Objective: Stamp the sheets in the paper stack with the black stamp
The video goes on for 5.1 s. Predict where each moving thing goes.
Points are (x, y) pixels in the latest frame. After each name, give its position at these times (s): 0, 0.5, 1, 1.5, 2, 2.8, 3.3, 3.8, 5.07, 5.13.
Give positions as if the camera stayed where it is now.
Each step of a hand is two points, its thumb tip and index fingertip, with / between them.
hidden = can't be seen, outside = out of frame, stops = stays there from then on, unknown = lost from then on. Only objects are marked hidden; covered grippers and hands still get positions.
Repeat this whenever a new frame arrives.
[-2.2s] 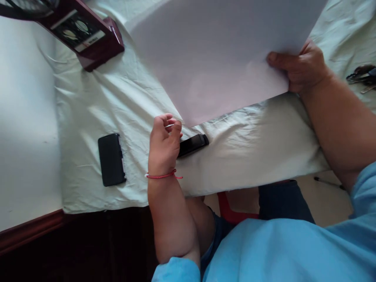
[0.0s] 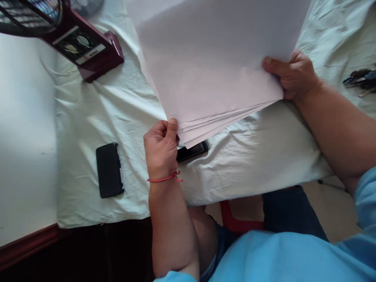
white paper stack: (217, 59) (218, 58) (218, 61) (219, 61) (214, 61) (217, 64) (217, 64) (219, 63) (194, 58) (235, 61)
left hand: (178, 115)/(176, 134) (181, 110)/(178, 135) (178, 112)/(177, 135) (179, 121)/(178, 129) (183, 130)/(176, 125) (184, 113)/(178, 137) (174, 102)/(175, 141) (161, 103)/(174, 136) (180, 117)/(172, 120) (181, 118)/(173, 123)
right hand: (260, 65)/(261, 56) (261, 66)/(261, 56) (262, 65)/(263, 53) (265, 67)/(264, 50) (266, 67)/(263, 51) (265, 67)/(262, 51) (265, 68)/(263, 49) (266, 65)/(264, 49) (267, 77)/(277, 22) (268, 77)/(277, 22)

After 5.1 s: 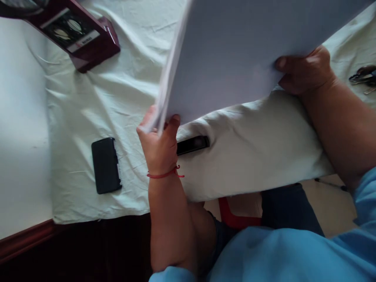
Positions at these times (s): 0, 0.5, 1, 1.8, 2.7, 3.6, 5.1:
white paper stack: (241, 51) (212, 59) (206, 59) (228, 67) (230, 71) (233, 71) (221, 57)
black stapler-like stamp: (192, 145) (192, 145) (192, 145) (192, 145) (192, 145) (183, 142) (193, 153)
left hand: (181, 112)/(173, 117) (182, 108)/(176, 116) (188, 118)/(178, 116) (182, 125)/(179, 119) (185, 128)/(182, 121) (197, 144)/(195, 136) (184, 112)/(175, 124)
right hand: (274, 71)/(286, 11) (263, 83)/(270, 44) (259, 82)/(262, 61) (256, 84)/(259, 70) (256, 86)/(262, 75) (259, 88)/(261, 77) (261, 69)/(262, 61)

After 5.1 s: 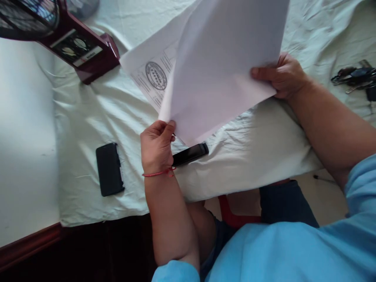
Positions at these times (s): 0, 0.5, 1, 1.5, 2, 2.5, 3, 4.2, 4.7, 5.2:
white paper stack: (211, 67) (208, 69) (211, 68) (208, 62) (212, 59) (213, 57) (207, 54) (198, 56) (205, 55) (218, 74)
left hand: (181, 117)/(172, 128) (179, 111)/(169, 129) (181, 111)/(173, 131) (183, 112)/(175, 127) (169, 106)/(173, 127) (174, 116)/(170, 119) (165, 104)/(162, 131) (181, 118)/(167, 111) (186, 118)/(184, 120) (188, 128)/(180, 120)
right hand: (248, 75)/(251, 67) (245, 64)/(248, 64) (247, 62)/(248, 64) (252, 62)/(251, 58) (254, 61)/(253, 57) (258, 59)/(253, 52) (257, 68)/(253, 47) (246, 84)/(249, 61) (247, 84)/(250, 69) (249, 90)/(255, 81)

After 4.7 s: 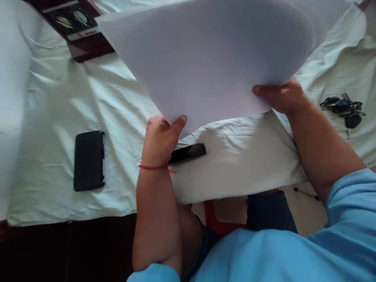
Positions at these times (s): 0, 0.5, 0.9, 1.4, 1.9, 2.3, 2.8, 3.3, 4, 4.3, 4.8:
white paper stack: (217, 61) (225, 81) (228, 84) (229, 90) (232, 87) (231, 85) (230, 68) (225, 70) (228, 64) stops
left hand: (188, 118)/(185, 119) (187, 128)/(180, 118) (189, 128)/(182, 124) (201, 150)/(194, 144) (200, 147)/(192, 146) (201, 147)/(189, 149) (181, 115)/(173, 123) (179, 114)/(177, 129) (192, 124)/(187, 126) (189, 123)/(180, 128) (182, 112)/(175, 120)
right hand: (251, 95)/(253, 83) (250, 101)/(256, 94) (254, 103)/(257, 93) (255, 105)/(256, 95) (257, 104)/(257, 94) (256, 103)/(256, 93) (259, 95)/(260, 80) (261, 87)/(257, 78) (262, 83)/(261, 71) stops

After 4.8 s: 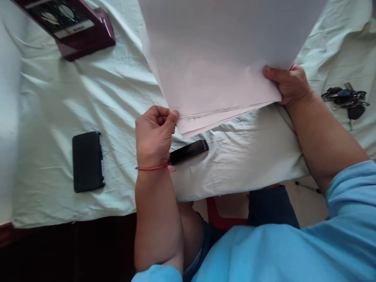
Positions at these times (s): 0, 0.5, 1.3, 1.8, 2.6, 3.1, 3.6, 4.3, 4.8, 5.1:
white paper stack: (226, 56) (224, 56) (222, 56) (218, 54) (218, 71) (246, 62) (224, 62) (223, 67) (226, 71) (232, 78)
left hand: (179, 109)/(171, 117) (176, 107)/(172, 117) (170, 98)/(170, 121) (164, 98)/(159, 115) (176, 113)/(157, 109) (183, 114)/(177, 118) (178, 113)/(168, 112) (179, 118)/(177, 112) (185, 122)/(182, 117) (189, 127)/(182, 115)
right hand: (263, 75)/(262, 62) (263, 76)/(261, 62) (265, 77)/(262, 66) (261, 83)/(262, 44) (259, 89)/(257, 60) (246, 91)/(254, 77) unknown

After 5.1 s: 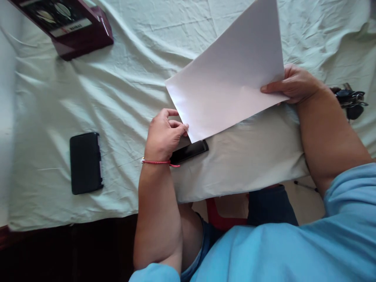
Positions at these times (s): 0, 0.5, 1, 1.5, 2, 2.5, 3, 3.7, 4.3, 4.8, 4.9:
white paper stack: (232, 78) (234, 80) (234, 81) (233, 79) (234, 76) (224, 62) (222, 62) (225, 56) (224, 57) stops
left hand: (189, 127)/(181, 115) (194, 133)/(189, 127) (200, 146)/(191, 148) (201, 145)/(190, 149) (201, 142)/(190, 146) (186, 120)/(175, 119) (186, 113)/(178, 119) (191, 120)/(180, 125) (178, 107)/(172, 116) (180, 105)/(173, 120) (179, 102)/(174, 121)
right hand: (257, 94)/(262, 85) (262, 95)/(266, 87) (259, 93)/(265, 87) (259, 93)/(266, 87) (258, 91)/(263, 82) (262, 85)/(262, 70) (261, 82)/(261, 69) (261, 77)/(264, 64) stops

